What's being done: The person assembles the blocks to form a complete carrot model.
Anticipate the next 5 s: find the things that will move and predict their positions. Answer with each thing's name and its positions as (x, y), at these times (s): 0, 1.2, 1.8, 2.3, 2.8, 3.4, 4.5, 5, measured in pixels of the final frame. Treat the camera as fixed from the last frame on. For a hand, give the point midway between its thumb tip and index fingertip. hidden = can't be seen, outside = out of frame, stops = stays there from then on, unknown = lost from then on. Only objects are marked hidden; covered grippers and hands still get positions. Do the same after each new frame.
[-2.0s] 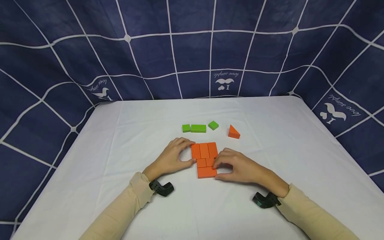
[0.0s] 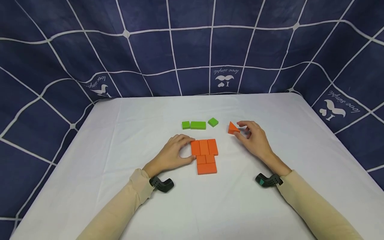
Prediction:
orange triangular block: (233, 129) (230, 132) (216, 148) (210, 167) (209, 177) stops
right hand: (236, 129) (235, 134) (222, 150) (215, 168) (214, 177) (214, 177) (211, 138) (204, 125)

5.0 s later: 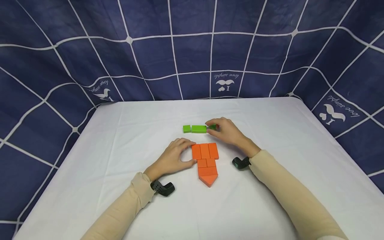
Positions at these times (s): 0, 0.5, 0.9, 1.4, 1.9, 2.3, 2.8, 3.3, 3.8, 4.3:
green rectangular block: (199, 129) (199, 128) (200, 130) (202, 136) (203, 140) stops
right hand: (205, 128) (202, 128) (203, 130) (206, 136) (207, 139) (208, 140) (208, 140) (213, 130) (216, 126) (216, 127)

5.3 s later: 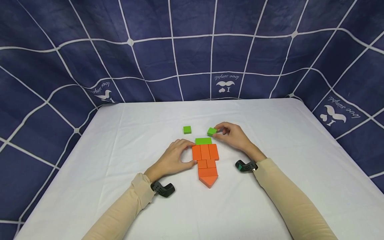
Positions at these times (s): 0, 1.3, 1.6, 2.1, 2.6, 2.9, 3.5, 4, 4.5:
left hand: (193, 155) (193, 155) (193, 155) (193, 155) (193, 155) (191, 148) (184, 129) (186, 129) (190, 135)
right hand: (213, 133) (212, 138) (212, 138) (215, 139) (214, 153) stops

